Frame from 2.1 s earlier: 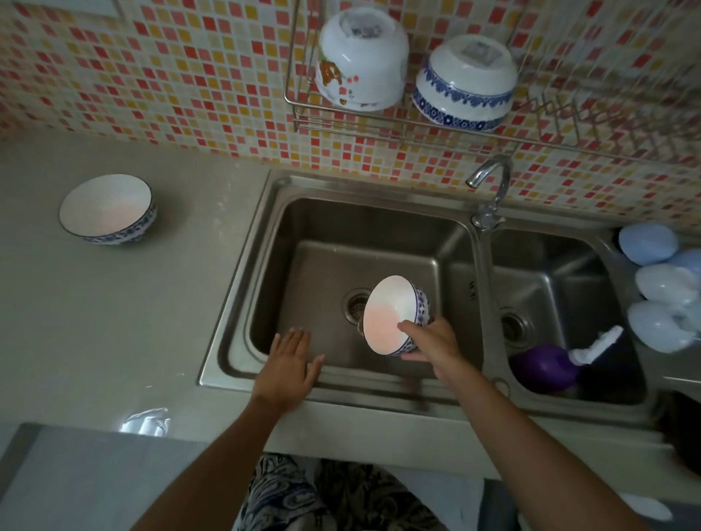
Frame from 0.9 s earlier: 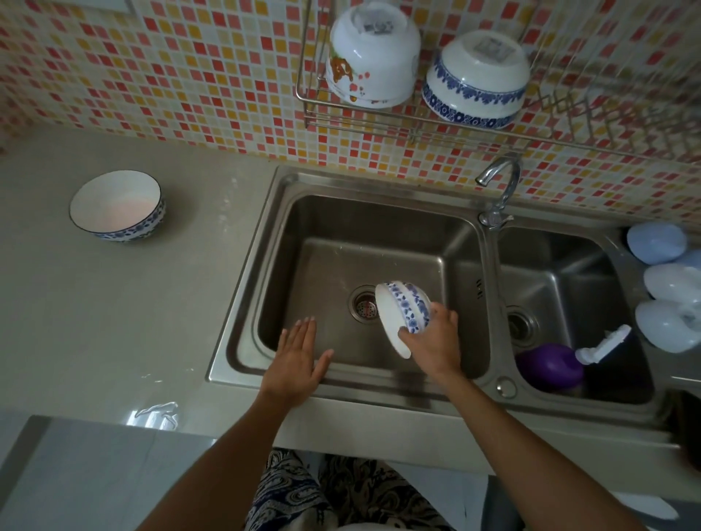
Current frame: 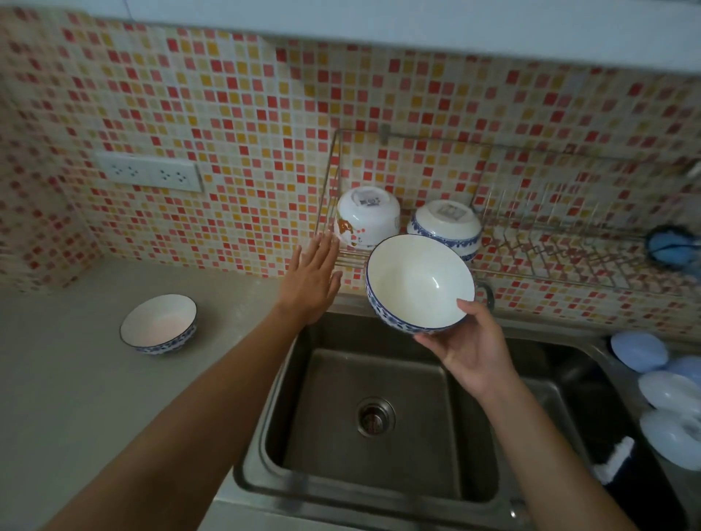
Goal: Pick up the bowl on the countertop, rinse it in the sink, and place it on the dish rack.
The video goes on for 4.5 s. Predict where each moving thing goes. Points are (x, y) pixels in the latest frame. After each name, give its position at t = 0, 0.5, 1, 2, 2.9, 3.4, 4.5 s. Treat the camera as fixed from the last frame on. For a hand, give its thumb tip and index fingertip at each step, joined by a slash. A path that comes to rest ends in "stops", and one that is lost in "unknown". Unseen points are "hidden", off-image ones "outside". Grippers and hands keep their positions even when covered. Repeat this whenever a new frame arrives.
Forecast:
white bowl with blue floral pattern: (418, 284) (424, 191) (383, 192) (365, 220) stops
left hand: (341, 269)/(336, 236) (335, 268)/(335, 235) (336, 269)/(335, 236) (336, 271)/(335, 237) (372, 239)/(375, 210) (279, 254)/(269, 220) (131, 337)/(118, 323)
right hand: (451, 303)/(441, 290) (431, 205)/(440, 195) (382, 221)/(400, 163) (378, 249)/(375, 197) (439, 243)/(469, 216) (346, 254)/(368, 216) (183, 335)/(191, 326)

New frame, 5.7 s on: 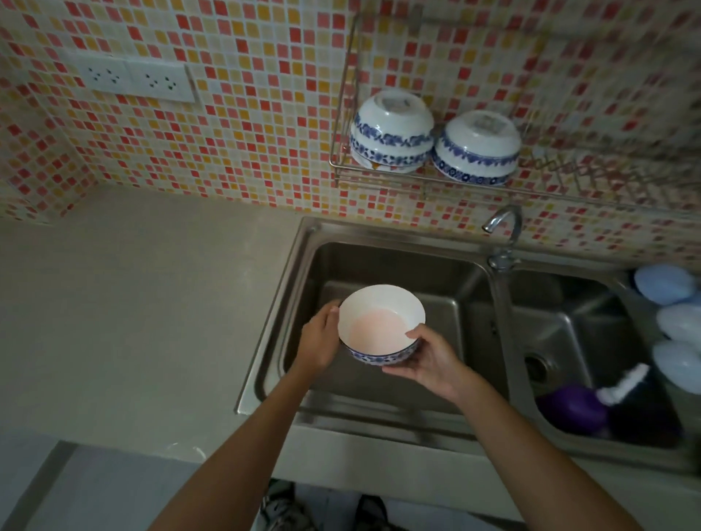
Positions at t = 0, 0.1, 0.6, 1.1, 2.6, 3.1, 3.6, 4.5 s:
white bowl with blue floral pattern: (381, 324) (396, 330) (423, 353) (422, 349) (524, 202) (581, 85) (528, 86) (489, 115)
left hand: (338, 307)/(346, 302) (341, 335)/(341, 324) (352, 393)/(336, 365) (353, 392)/(335, 364) (427, 189)/(419, 148) stops
right hand: (403, 338)/(396, 332) (414, 345)/(411, 340) (425, 368)/(440, 356) (421, 384)/(440, 346) (553, 233)/(540, 214) (582, 109)/(599, 103) (511, 132)/(567, 68) (486, 168)/(518, 98)

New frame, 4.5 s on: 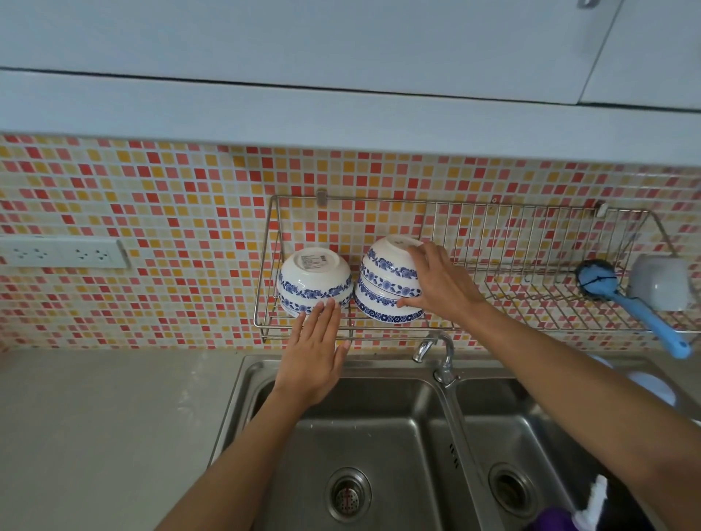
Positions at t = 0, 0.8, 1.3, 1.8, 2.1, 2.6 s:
left hand: (349, 339)/(336, 302) (349, 331)/(337, 296) (337, 307)/(322, 271) (335, 308)/(317, 270) (336, 309)/(316, 270) (329, 333)/(314, 291)
right hand: (400, 310)/(413, 252) (388, 304)/(399, 263) (390, 299)/(403, 267) (395, 302)/(407, 271) (393, 305)/(410, 271) (383, 339)/(404, 304)

